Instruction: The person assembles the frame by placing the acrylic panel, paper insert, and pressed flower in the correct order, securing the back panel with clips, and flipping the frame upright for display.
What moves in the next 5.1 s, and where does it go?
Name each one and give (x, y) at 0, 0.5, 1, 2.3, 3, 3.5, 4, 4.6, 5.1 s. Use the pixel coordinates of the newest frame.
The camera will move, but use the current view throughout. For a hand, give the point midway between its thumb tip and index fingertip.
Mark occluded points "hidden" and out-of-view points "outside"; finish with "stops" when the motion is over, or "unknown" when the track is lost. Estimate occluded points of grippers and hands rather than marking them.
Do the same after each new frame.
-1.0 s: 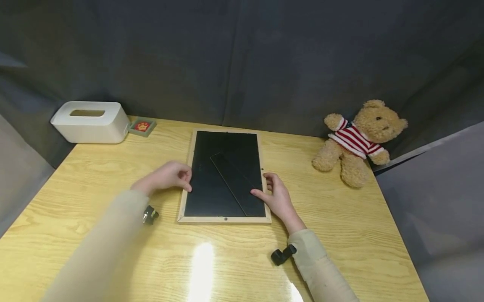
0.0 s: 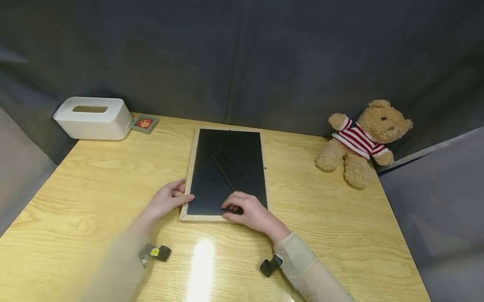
wooden picture frame: (228, 173) (228, 173) (228, 173) (236, 201) stops
left hand: (198, 187) (202, 191) (203, 192) (210, 198) (210, 197) (210, 194) (208, 174) stops
right hand: (230, 211) (233, 210) (234, 201) (279, 172) (277, 172) (276, 172) (281, 174) stops

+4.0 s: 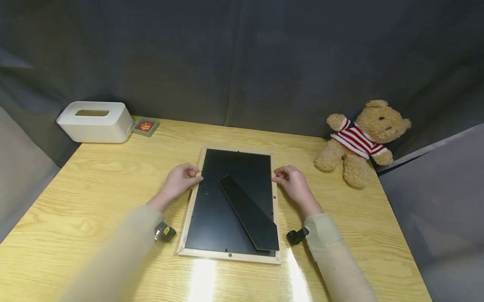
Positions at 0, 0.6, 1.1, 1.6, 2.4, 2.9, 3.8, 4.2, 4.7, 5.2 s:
left hand: (208, 175) (210, 174) (210, 175) (211, 175) (211, 175) (204, 175) (200, 200) (203, 204) (206, 212) (207, 211)
right hand: (280, 175) (280, 174) (281, 174) (281, 174) (280, 174) (281, 174) (249, 150) (245, 152) stops

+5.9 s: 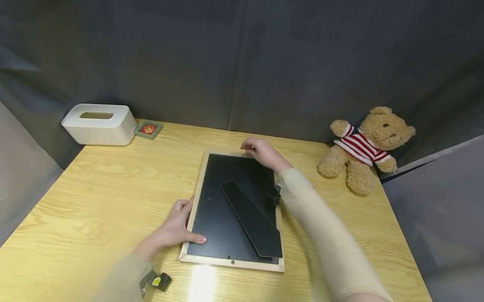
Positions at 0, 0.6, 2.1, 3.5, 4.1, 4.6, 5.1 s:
wooden picture frame: (236, 207) (236, 207) (236, 207) (240, 179) (240, 164) (237, 154) (235, 146)
left hand: (210, 215) (203, 197) (207, 191) (197, 174) (192, 162) (192, 175) (195, 181)
right hand: (250, 152) (289, 189) (285, 199) (302, 163) (304, 147) (293, 132) (280, 127)

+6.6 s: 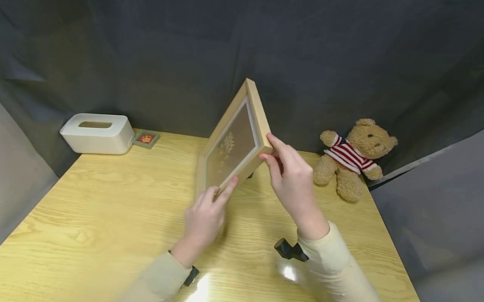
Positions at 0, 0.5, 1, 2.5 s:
wooden picture frame: (231, 146) (239, 144) (245, 140) (237, 139)
left hand: (238, 186) (265, 186) (280, 180) (203, 135)
right hand: (270, 145) (288, 130) (301, 112) (293, 95)

